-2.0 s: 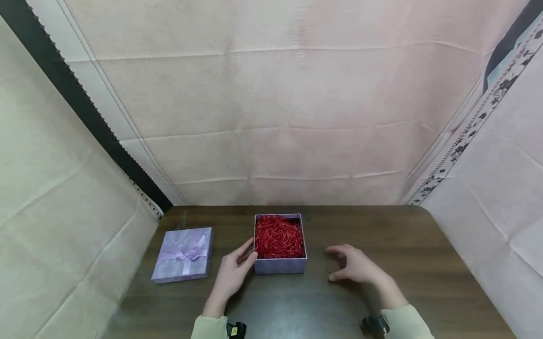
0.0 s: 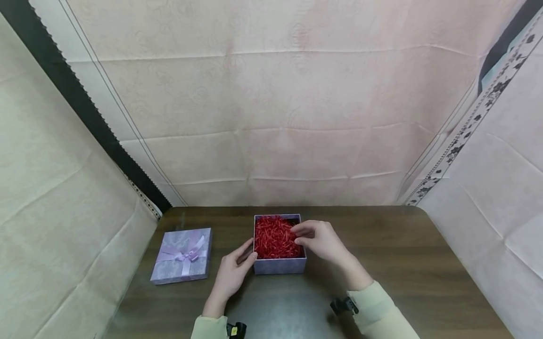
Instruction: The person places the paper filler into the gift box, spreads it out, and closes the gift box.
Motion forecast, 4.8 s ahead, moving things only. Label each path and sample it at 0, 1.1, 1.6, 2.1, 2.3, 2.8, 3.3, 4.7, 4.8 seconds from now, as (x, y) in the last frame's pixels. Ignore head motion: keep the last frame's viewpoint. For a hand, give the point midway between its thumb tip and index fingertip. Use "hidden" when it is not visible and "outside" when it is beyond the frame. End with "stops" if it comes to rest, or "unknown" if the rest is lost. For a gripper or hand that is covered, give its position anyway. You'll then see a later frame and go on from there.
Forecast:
right hand: (291, 236) (311, 239) (322, 250) (327, 261) (327, 260) (311, 240) (286, 240) (297, 241) (297, 242)

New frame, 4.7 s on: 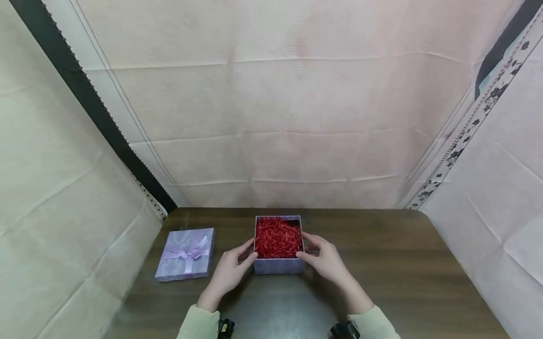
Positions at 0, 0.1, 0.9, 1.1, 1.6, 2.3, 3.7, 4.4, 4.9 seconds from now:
purple gift box lid with ribbon bow: (186, 253) (186, 253) (186, 253) (186, 253) (186, 253) (188, 253) (193, 254) (202, 251) (213, 244)
left hand: (255, 246) (255, 246) (198, 249) (173, 249) (166, 253) (172, 257) (171, 255) (181, 253) (192, 247)

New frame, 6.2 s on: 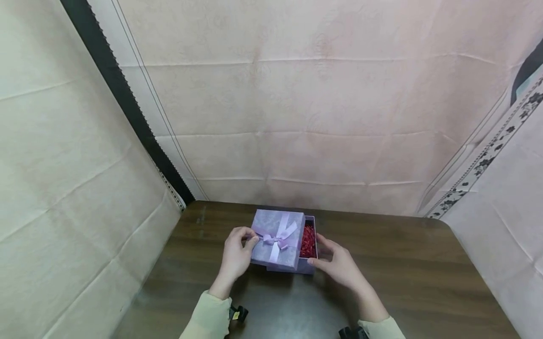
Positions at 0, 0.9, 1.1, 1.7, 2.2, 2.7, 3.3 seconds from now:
purple gift box lid with ribbon bow: (277, 239) (293, 237) stops
left hand: (255, 238) (274, 235) (276, 235) (276, 235) (270, 231) (266, 221) (269, 220)
right hand: (309, 246) (311, 251) (311, 251) (312, 246) (310, 242) (313, 227) (312, 223)

